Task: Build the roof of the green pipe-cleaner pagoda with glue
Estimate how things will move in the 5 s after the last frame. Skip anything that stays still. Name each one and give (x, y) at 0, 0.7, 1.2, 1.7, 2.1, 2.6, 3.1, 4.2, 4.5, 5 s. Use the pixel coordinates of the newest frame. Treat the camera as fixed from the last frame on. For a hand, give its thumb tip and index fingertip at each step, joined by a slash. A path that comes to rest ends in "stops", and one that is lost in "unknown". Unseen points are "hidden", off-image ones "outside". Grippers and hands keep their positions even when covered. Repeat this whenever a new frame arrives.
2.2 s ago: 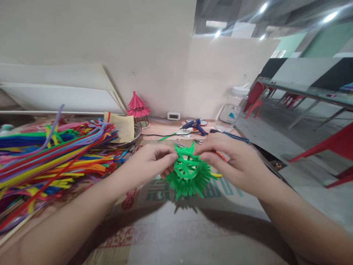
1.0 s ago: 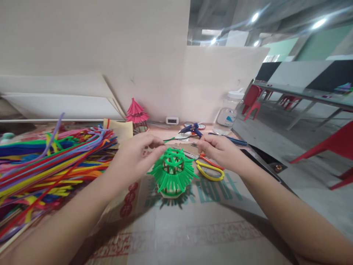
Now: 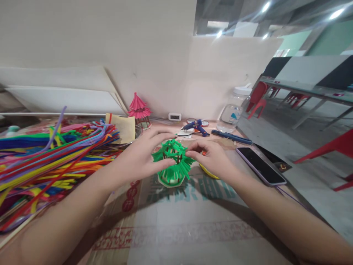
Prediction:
green pipe-cleaner pagoda: (173, 163) (172, 166) (172, 166) (171, 165) (173, 166) (173, 166) (174, 164) (182, 174) stops
left hand: (174, 160)/(180, 139) (172, 154)/(176, 153) (173, 157)/(178, 155) (163, 143)/(160, 137) (157, 138)/(152, 138) (151, 129)/(141, 142) (173, 166)/(178, 145) (185, 180)/(191, 152) (184, 179)/(191, 153) (182, 176)/(186, 152)
right hand: (186, 152)/(185, 154) (180, 156)/(177, 158) (180, 156)/(177, 157) (180, 157)/(178, 158) (189, 151)/(185, 155) (209, 135)/(204, 137) (202, 141)/(200, 144) (191, 183)/(182, 152) (188, 184)/(179, 154) (211, 140)/(205, 138)

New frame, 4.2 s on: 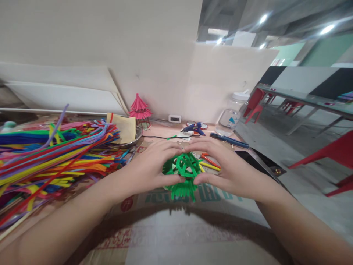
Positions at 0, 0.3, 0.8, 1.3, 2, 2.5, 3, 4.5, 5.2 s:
green pipe-cleaner pagoda: (183, 174) (183, 174) (183, 172) (176, 166) (174, 167) (174, 166) (173, 167) (175, 168) (174, 172)
left hand: (185, 181)/(191, 154) (185, 179)/(192, 154) (183, 176)/(186, 153) (179, 166)/(181, 135) (174, 162)/(181, 148) (159, 136)/(155, 141) (173, 162)/(179, 144) (172, 163)/(176, 150) (173, 169)/(179, 154)
right hand: (192, 182)/(184, 152) (189, 184)/(181, 155) (211, 142)/(206, 140) (198, 156)/(188, 151) (188, 166)/(177, 154) (212, 137)/(208, 143) (181, 158)/(176, 150) (190, 149)/(186, 142) (181, 177)/(184, 158)

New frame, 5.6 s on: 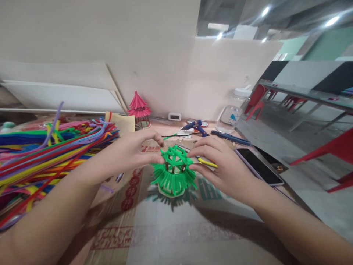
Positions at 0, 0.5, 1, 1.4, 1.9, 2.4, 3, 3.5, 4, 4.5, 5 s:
green pipe-cleaner pagoda: (174, 172) (175, 171) (173, 172) (173, 172) (173, 172) (173, 172) (174, 175) (174, 175) (174, 175) (175, 175) (180, 166)
left hand: (169, 159)/(166, 147) (170, 161)/(175, 146) (173, 142)/(167, 154) (174, 143)/(162, 158) (176, 148)/(163, 159) (173, 145)/(164, 158) (166, 144)/(167, 138) (163, 141)/(165, 139) (169, 143)/(165, 150) (175, 146)/(176, 153) (175, 153)/(171, 155)
right hand: (190, 166)/(188, 160) (189, 162)/(186, 163) (187, 164)/(185, 166) (189, 164)/(184, 168) (189, 164)/(183, 169) (189, 164)/(183, 168) (195, 162)/(192, 162) (186, 144)/(190, 149) (192, 145)/(187, 145) (182, 156)/(174, 157) (186, 151)/(179, 155)

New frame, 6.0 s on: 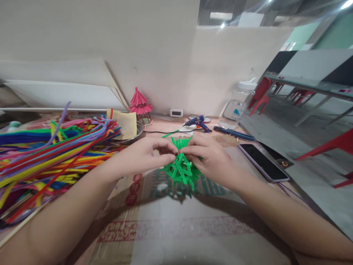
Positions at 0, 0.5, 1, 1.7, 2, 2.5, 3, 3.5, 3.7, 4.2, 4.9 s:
green pipe-cleaner pagoda: (181, 163) (181, 163) (182, 156) (174, 160) (171, 159) (172, 158) (173, 161) (173, 163) (173, 161) (179, 154) (178, 153)
scissors with red and yellow handles: (207, 159) (207, 159) (207, 159) (210, 159) (220, 138) (218, 144) (218, 147) (219, 148) (219, 145) (227, 147) (223, 148)
left hand: (175, 158)/(177, 159) (177, 157)/(178, 159) (176, 154)/(178, 142) (177, 144)/(174, 142) (171, 136)/(169, 140) (174, 140)/(171, 140) (175, 145)/(175, 141) (176, 145)/(176, 143) (177, 147)/(176, 140) (173, 158)/(180, 147) (169, 152)/(179, 141)
right hand: (186, 150)/(179, 157) (185, 151)/(178, 157) (193, 137)/(185, 133) (209, 159)/(202, 152) (212, 142)/(213, 132) (207, 151)/(211, 135) (205, 152)/(208, 136) (206, 152)/(210, 137) (207, 150)/(212, 137) (210, 155)/(213, 135) (208, 151)/(210, 137)

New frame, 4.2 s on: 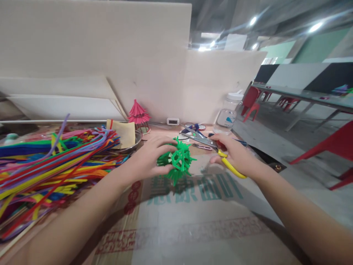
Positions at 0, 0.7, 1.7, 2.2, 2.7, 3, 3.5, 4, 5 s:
scissors with red and yellow handles: (219, 152) (217, 153) (209, 154) stops
left hand: (171, 165)/(178, 154) (167, 159)/(176, 149) (158, 138)/(158, 141) (128, 149)/(128, 149) (131, 153)/(133, 152) (142, 158)/(142, 156) (134, 154)/(136, 156) (120, 168)/(120, 159) (155, 148)/(153, 145)
right hand: (205, 161)/(208, 142) (203, 157)/(205, 144) (214, 146)/(209, 147) (220, 152)/(213, 146) (220, 144)/(217, 143) (219, 146)/(213, 144) (217, 148)/(213, 143) (218, 148)/(216, 147) (217, 148)/(216, 148)

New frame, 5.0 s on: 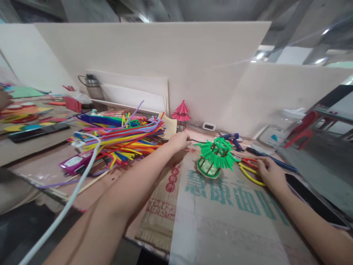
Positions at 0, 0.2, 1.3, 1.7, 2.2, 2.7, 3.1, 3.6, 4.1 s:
green pipe-cleaner pagoda: (215, 158) (215, 158) (215, 158) (215, 158) (221, 154) (230, 152) (240, 151) stops
short green pipe-cleaner piece: hidden hidden (238, 127) (275, 116) (248, 130) (249, 133) (257, 131) (265, 121) (242, 135)
right hand: (258, 161)/(255, 160) (255, 160)/(251, 158) (261, 127)/(251, 128) (283, 125)/(270, 123) (249, 133)/(246, 138) (248, 137)/(247, 144) (253, 136)/(251, 143) (277, 123)/(259, 130) (251, 135)/(247, 137)

